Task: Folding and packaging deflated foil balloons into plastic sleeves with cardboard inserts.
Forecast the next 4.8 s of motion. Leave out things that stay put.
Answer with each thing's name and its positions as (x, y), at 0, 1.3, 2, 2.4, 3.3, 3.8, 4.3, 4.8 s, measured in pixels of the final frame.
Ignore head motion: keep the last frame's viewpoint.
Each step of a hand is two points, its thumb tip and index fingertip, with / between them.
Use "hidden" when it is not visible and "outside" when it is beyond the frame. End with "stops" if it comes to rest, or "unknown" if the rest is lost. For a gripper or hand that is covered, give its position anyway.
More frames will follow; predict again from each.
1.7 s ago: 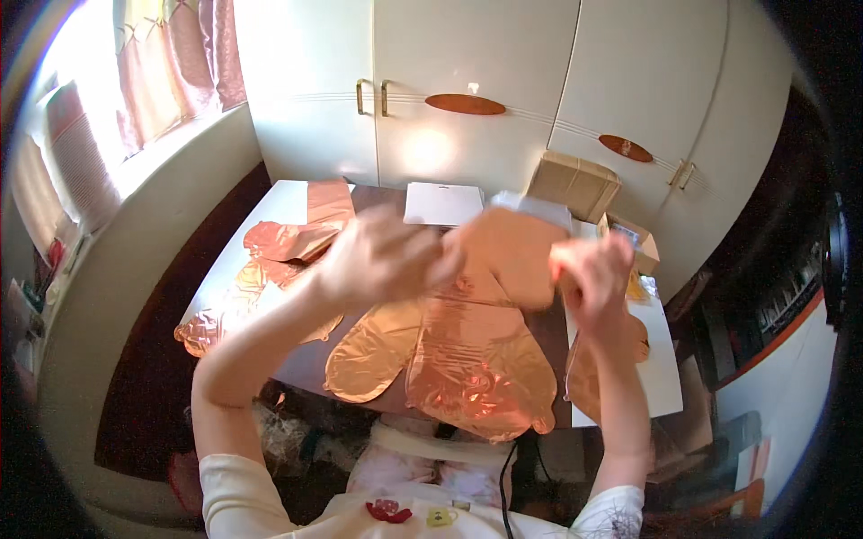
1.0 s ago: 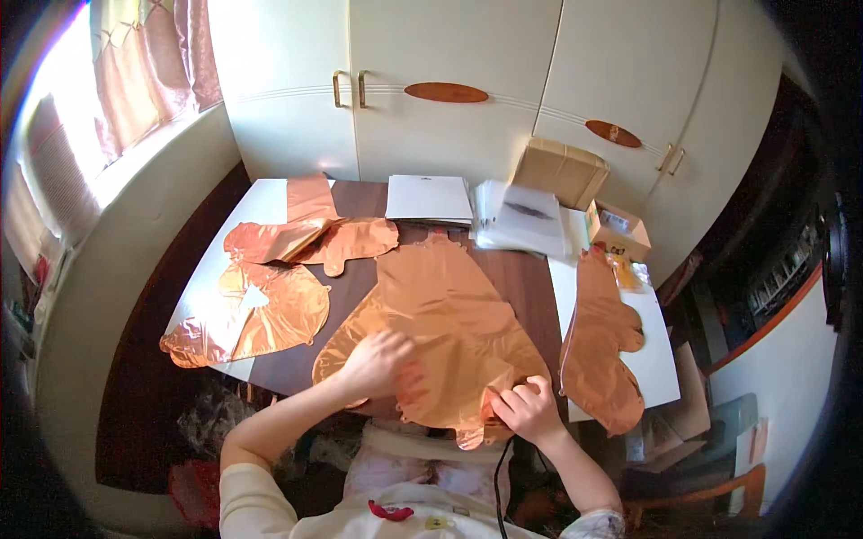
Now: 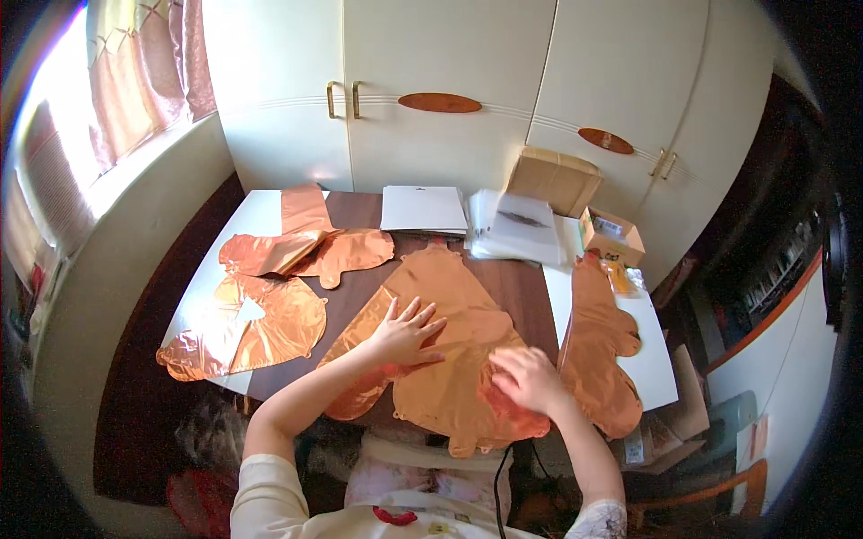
right hand: (492, 380)/(491, 359) (484, 324)/(486, 304) (478, 328)/(489, 298) (489, 312)/(511, 317) (491, 296)/(500, 290) (467, 300)/(486, 297) (484, 315)/(495, 301) (447, 363)/(464, 322)

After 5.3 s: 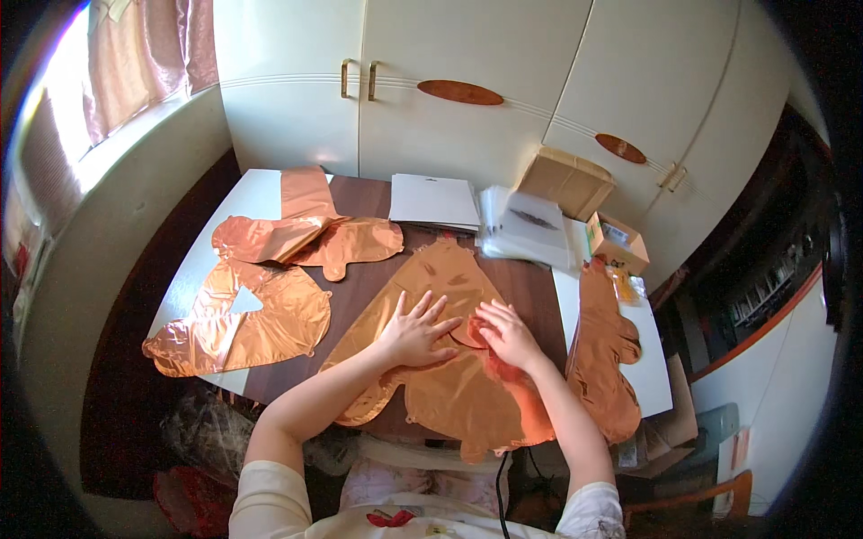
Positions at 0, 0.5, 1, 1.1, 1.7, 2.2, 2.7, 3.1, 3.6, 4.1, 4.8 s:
left hand: (454, 354)/(459, 316) (454, 354)/(457, 316) (462, 348)/(469, 331) (465, 344)/(472, 329) (450, 360)/(461, 331) (447, 375)/(460, 335) (446, 381)/(462, 333) stops
right hand: (478, 333)/(476, 312) (478, 350)/(479, 294) (478, 352)/(477, 292) (477, 350)/(475, 292) (475, 353)/(476, 291) (465, 384)/(471, 337) (543, 450)/(551, 444) (514, 437)/(506, 437) (522, 449)/(507, 455) (487, 445)/(499, 433) (469, 438)/(482, 400)

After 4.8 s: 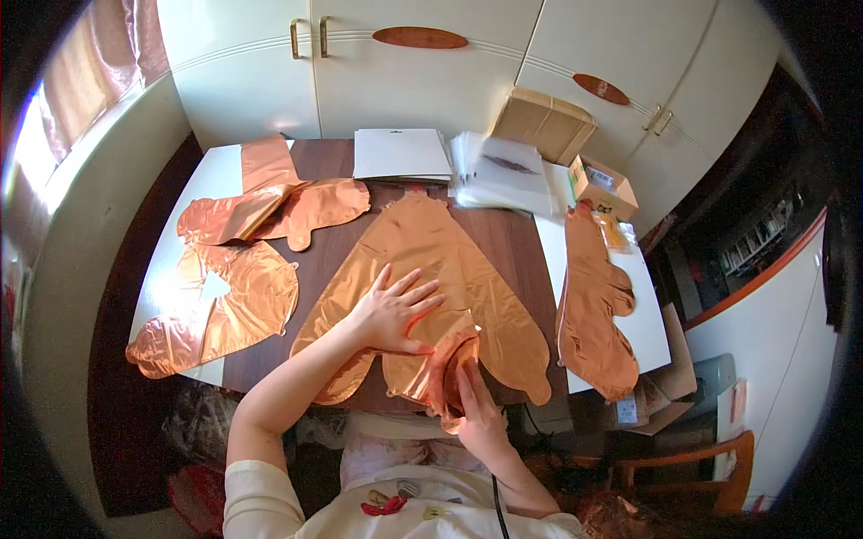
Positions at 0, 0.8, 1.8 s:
right hand: (459, 405)/(468, 365) (482, 409)/(467, 411) (467, 394)/(469, 365)

